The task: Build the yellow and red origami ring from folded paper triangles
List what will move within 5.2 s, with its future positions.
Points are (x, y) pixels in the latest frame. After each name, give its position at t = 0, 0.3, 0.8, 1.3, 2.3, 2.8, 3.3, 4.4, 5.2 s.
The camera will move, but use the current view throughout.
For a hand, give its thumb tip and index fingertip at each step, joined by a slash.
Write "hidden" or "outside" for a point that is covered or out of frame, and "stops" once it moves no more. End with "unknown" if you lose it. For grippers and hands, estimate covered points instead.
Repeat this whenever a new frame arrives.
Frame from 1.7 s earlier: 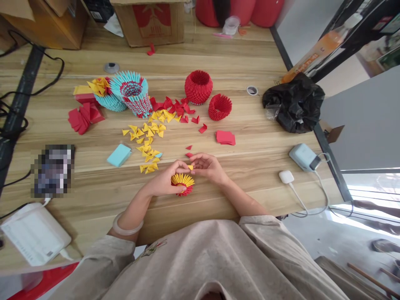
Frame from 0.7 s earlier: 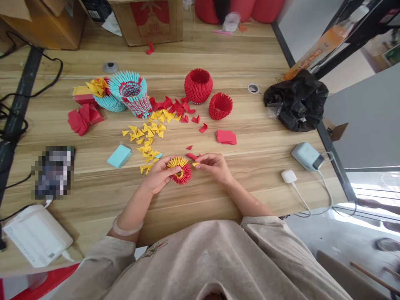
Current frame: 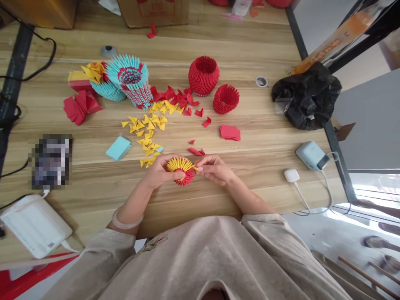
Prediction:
yellow and red origami ring: (181, 171) (181, 172) (181, 172) (180, 173) (182, 169) (181, 171) (179, 169) (179, 180) (179, 180)
left hand: (185, 176)/(186, 162) (185, 176)/(186, 162) (185, 176)/(187, 162) (184, 177)/(187, 163) (189, 173)/(189, 159) (188, 171)/(188, 163) (186, 170)/(185, 164) (188, 168)/(189, 170) (192, 171)/(193, 169)
right hand: (198, 170)/(198, 165) (198, 171)/(198, 166) (197, 172)/(197, 167) (196, 172)/(195, 168) (191, 170)/(202, 167) (174, 142)/(174, 144) (166, 126)/(160, 126) (188, 170)/(188, 168) (191, 169)/(192, 167)

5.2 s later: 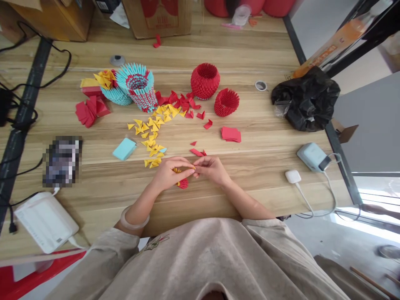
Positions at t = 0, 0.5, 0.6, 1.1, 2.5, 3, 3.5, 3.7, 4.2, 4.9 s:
left hand: (194, 170)/(195, 168) (191, 168)/(193, 168) (191, 168)/(193, 168) (187, 160)/(188, 167) (188, 179)/(190, 164) (187, 179)/(190, 166) (188, 179)/(190, 165) (190, 179)/(191, 165) (190, 177)/(193, 163) (185, 176)/(190, 169)
right hand: (193, 168)/(194, 166) (194, 165)/(194, 164) (195, 165)/(194, 164) (197, 167)/(195, 162) (199, 173)/(199, 168) (196, 174)/(196, 171) (194, 174)/(197, 171) (193, 174)/(202, 171) (192, 174)/(204, 171) (190, 174)/(192, 170)

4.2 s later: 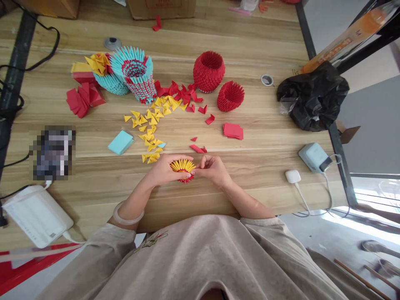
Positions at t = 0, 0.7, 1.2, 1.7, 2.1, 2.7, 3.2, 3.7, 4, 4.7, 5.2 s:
yellow and red origami ring: (183, 170) (185, 172) (186, 173) (188, 186) (188, 181) (183, 163) (183, 162) (184, 165) (184, 166) (184, 172) (183, 173)
yellow folded paper triangle: hidden hidden hidden (159, 153) (166, 148) (208, 160) (204, 160) (201, 161) (201, 161) (199, 171) (198, 172)
left hand: (190, 175)/(193, 160) (185, 174)/(189, 165) (186, 175)/(188, 170) (183, 189)/(191, 181) (182, 185)/(193, 176) (186, 165)/(185, 154) (187, 165)/(185, 152) (191, 170)/(190, 155) (191, 169)/(190, 160) (189, 175)/(191, 163) (189, 176)/(191, 164)
right hand: (192, 172)/(204, 169) (190, 171)/(192, 167) (186, 173)/(190, 170) (167, 154)/(165, 155) (169, 150)/(163, 143) (210, 160)/(208, 157) (202, 164)/(204, 160) (202, 164)/(203, 160) (202, 165)/(202, 162) (201, 172)/(201, 168) (199, 172)/(199, 168)

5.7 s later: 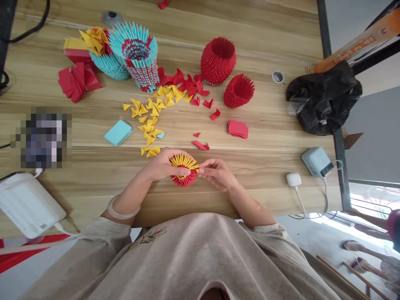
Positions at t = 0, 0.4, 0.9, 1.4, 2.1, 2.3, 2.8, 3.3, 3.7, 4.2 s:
yellow folded paper triangle: hidden hidden hidden hidden hidden hidden (191, 134) (205, 160) (205, 161) (209, 161)
left hand: (191, 173)/(193, 161) (193, 172)/(194, 159) (187, 171)/(194, 159) (187, 170)/(193, 159) (190, 166)/(191, 162) (188, 162)/(187, 159) (189, 157)/(190, 155) (192, 162)/(191, 158) (194, 157)/(192, 158) (193, 169)/(193, 153)
right hand: (200, 171)/(200, 167) (199, 171)/(202, 168) (199, 171)/(211, 167) (196, 171)/(211, 167) (159, 131)/(156, 135) (161, 130)/(153, 132) (188, 135)/(189, 132) (206, 162)/(207, 159) (208, 162)/(206, 159) (208, 166)/(210, 160)

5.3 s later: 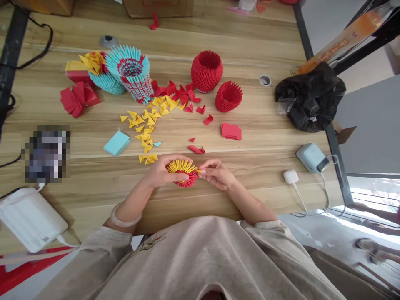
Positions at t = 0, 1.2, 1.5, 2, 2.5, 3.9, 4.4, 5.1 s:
right hand: (201, 172)/(200, 168) (197, 174)/(197, 170) (197, 174)/(198, 170) (197, 174)/(197, 170) (195, 174)/(198, 171) (191, 173)/(199, 170) (190, 162)/(193, 161) (174, 154)/(177, 150)

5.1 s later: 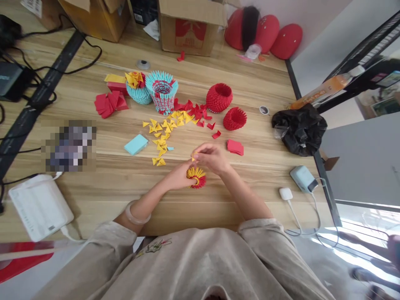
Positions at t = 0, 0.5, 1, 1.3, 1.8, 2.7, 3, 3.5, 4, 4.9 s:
yellow and red origami ring: (196, 177) (192, 166) (194, 167) (195, 169) (194, 169) (194, 170) (196, 172) (195, 173) stops
yellow folded paper triangle: (193, 159) (215, 168) (212, 169) (211, 169) (211, 168) (210, 170) (211, 172) (210, 173) (209, 175) (206, 178)
left hand: (194, 180)/(197, 171) (198, 166)/(193, 156) (201, 169)/(198, 158) (201, 173)/(200, 160) (201, 173)/(198, 160) (200, 175)/(199, 162) (200, 176)/(200, 164) (201, 177)/(200, 165) (200, 177)/(200, 167) (200, 181)/(201, 171)
right hand: (192, 157)/(194, 155) (216, 168)/(215, 166) (211, 171)/(211, 170) (210, 172)/(212, 170) (212, 172)/(214, 170) (212, 173)/(212, 169) (213, 174)/(212, 170) (212, 175)/(212, 171) (210, 176)/(209, 172) (208, 179)/(209, 176)

